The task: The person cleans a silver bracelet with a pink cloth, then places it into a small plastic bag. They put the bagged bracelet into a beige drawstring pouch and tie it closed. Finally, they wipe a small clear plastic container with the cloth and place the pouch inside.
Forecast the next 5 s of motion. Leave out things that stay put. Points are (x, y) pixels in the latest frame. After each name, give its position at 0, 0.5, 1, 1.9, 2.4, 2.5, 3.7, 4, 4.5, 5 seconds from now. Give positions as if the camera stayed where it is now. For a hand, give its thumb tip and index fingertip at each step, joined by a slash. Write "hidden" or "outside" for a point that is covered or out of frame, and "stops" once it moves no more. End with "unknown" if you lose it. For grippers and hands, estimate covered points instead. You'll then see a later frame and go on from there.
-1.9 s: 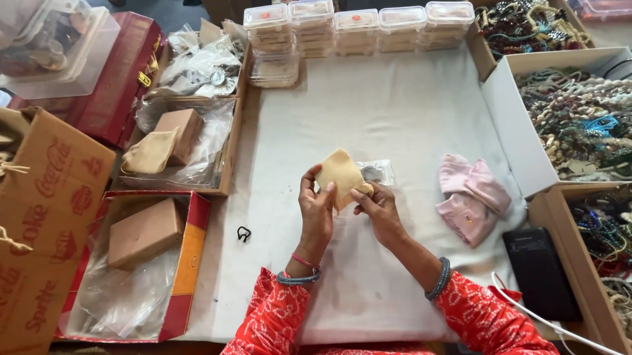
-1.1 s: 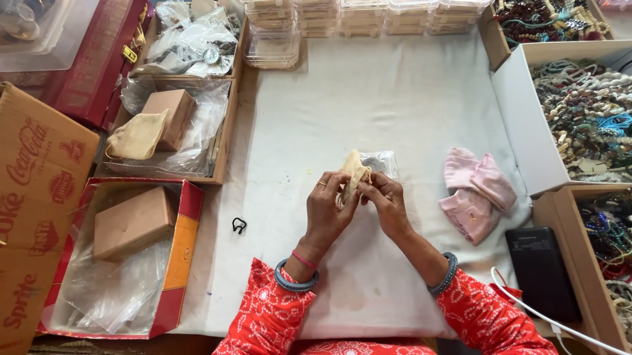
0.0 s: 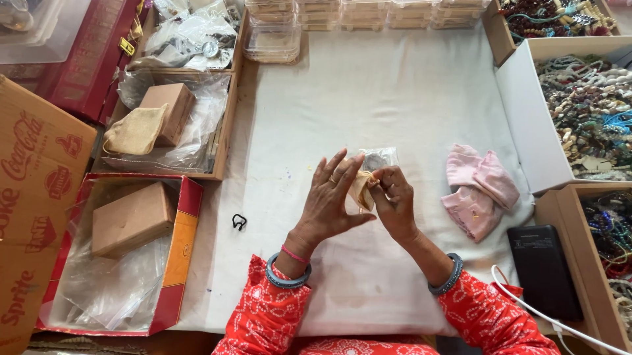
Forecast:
beige drawstring pouch: (362, 187) (351, 183) (349, 186) (336, 175) (336, 175) (336, 176) (345, 183) (349, 186) (351, 188) (351, 191)
small plastic bag with silver bracelet: (378, 159) (378, 159) (378, 159) (377, 160) (381, 162) (380, 164) (369, 185) stops
left hand: (375, 220)/(360, 155) (363, 195)/(347, 158) (357, 195)/(353, 159) (357, 186)/(325, 141) (360, 189)/(324, 140) (360, 190)/(325, 141) (360, 196)/(339, 147) (365, 203)/(349, 152) (363, 199)/(350, 152) (361, 199)/(353, 153)
right hand: (372, 183)/(375, 177) (374, 184)/(381, 174) (343, 204)/(344, 195) (374, 171)/(393, 149) (377, 172)/(393, 146) (376, 168)/(383, 157) (370, 182)/(367, 178) (371, 182)/(368, 177) (363, 180)/(365, 180) (353, 186)/(357, 182)

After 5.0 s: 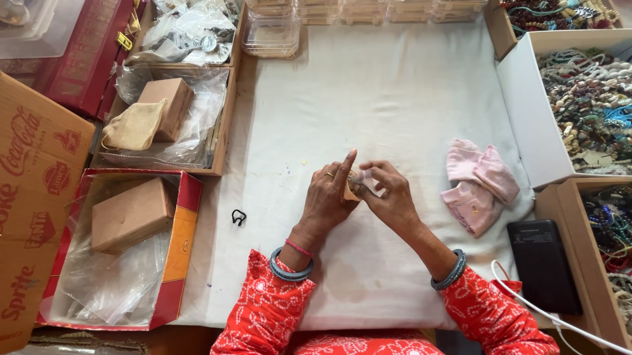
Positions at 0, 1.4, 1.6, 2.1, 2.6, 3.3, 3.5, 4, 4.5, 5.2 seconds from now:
beige drawstring pouch: (352, 187) (355, 176) (348, 172) (333, 169) (335, 167) (334, 174) (350, 173) (358, 175) (353, 177) (346, 182)
left hand: (361, 195)/(354, 149) (353, 186)/(351, 185) (351, 183)/(350, 182) (351, 184)/(351, 180) (350, 183)/(348, 179) (358, 188)/(355, 186) (366, 193)/(364, 188) (368, 194)/(364, 190) (337, 167)/(349, 164) (327, 163)/(341, 156)
right hand: (354, 183)/(358, 178) (362, 186)/(361, 183) (363, 178)/(354, 181) (356, 186)/(350, 183) (360, 186)/(356, 178) (361, 184)/(355, 182) (372, 179)/(362, 177) (374, 175)/(366, 174) (368, 180)/(363, 172) (359, 186)/(352, 184)

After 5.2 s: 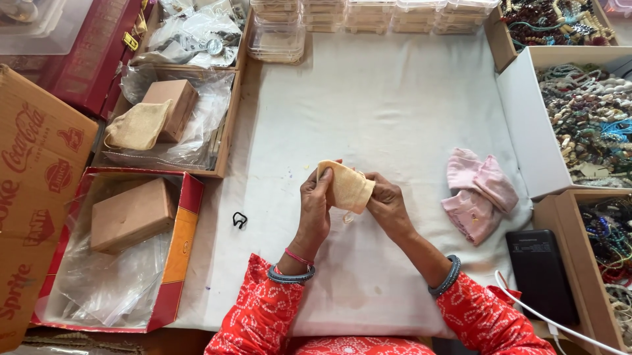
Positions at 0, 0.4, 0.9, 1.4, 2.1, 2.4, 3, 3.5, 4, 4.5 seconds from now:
beige drawstring pouch: (347, 187) (362, 167) (353, 173) (360, 177) (353, 186) (351, 189) (354, 191) (356, 192) (353, 188) (350, 184)
left hand: (329, 169)/(342, 162) (373, 194)/(356, 186) (363, 198)/(359, 196) (375, 207)/(370, 208) (333, 171)/(322, 163) (342, 175)/(350, 172) (345, 176)/(356, 175) (361, 188)/(363, 178) (346, 176)/(353, 171) (350, 181)/(351, 168)
right hand: (359, 192)/(352, 190) (380, 178)/(375, 173) (364, 189)/(360, 183) (372, 186)/(366, 185) (367, 188)/(358, 185) (363, 191)/(358, 184) (363, 191)/(356, 185) (362, 189)/(358, 183) (379, 174)/(359, 176) (356, 190)/(350, 184)

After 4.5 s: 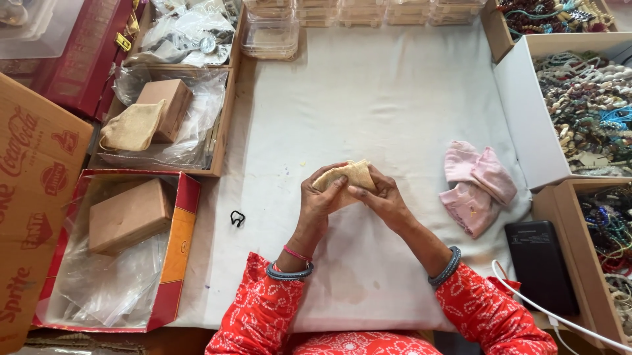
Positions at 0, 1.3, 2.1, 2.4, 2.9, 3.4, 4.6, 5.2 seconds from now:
beige drawstring pouch: (347, 181) (343, 183) (339, 179) (344, 177) (345, 181) (339, 179) (330, 175) (336, 182)
left hand: (346, 178)/(347, 165) (342, 179)/(342, 167) (333, 174)/(333, 163) (341, 177)/(342, 170) (343, 178)/(344, 171) (328, 170)/(331, 166) (311, 162)/(311, 157) (322, 167)/(323, 160)
right hand: (352, 187)/(346, 181) (350, 190)/(351, 182) (350, 187)/(358, 184) (356, 181)/(362, 174) (350, 188)/(350, 175) (348, 189)/(352, 178) (347, 195)/(348, 188) (356, 186)/(354, 179)

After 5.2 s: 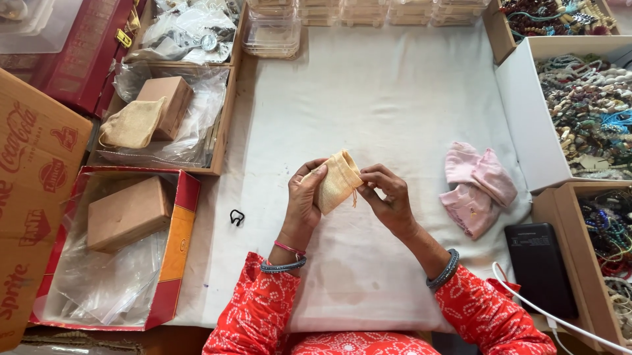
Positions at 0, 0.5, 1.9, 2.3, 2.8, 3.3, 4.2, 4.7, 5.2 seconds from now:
beige drawstring pouch: (337, 181) (354, 178) (355, 165) (356, 166) (359, 169) (362, 194) (354, 188) (354, 185) (357, 182)
left hand: (323, 166)/(324, 160) (366, 194)/(353, 167) (328, 172)/(342, 173) (329, 172)/(342, 174) (329, 172)/(336, 171) (367, 198)/(346, 158) (352, 186)/(339, 153) stops
right hand: (358, 185)/(355, 179) (365, 178)/(367, 173) (354, 192)/(351, 190) (352, 194)/(351, 194) (365, 178)/(370, 176) (375, 180)/(371, 184) (371, 175)/(372, 153) (362, 179)/(367, 154) (362, 175)/(368, 153)

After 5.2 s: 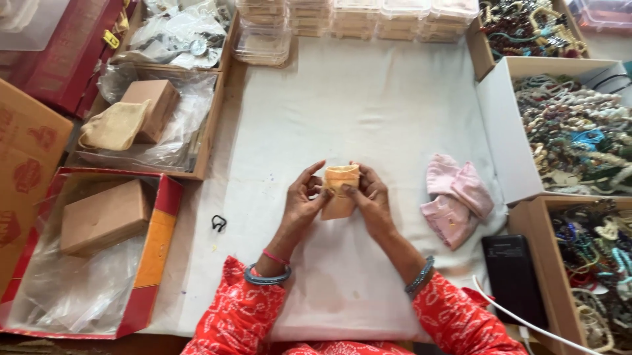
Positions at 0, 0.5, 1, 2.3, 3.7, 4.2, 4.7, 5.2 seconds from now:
beige drawstring pouch: (340, 191) (337, 190) (337, 191) (323, 193) stops
left hand: (333, 190)/(324, 162) (331, 187)/(324, 160) (329, 188)/(323, 161) (311, 182)/(318, 161) (307, 181)/(310, 165) (294, 175)/(290, 156) (295, 172)/(300, 158) (305, 174)/(311, 164)
right hand: (345, 185)/(351, 163) (344, 183)/(356, 158) (350, 180)/(362, 156) (354, 178)/(349, 178) (377, 165)/(375, 161) (391, 161)/(391, 157) (511, 204)/(514, 203) outside

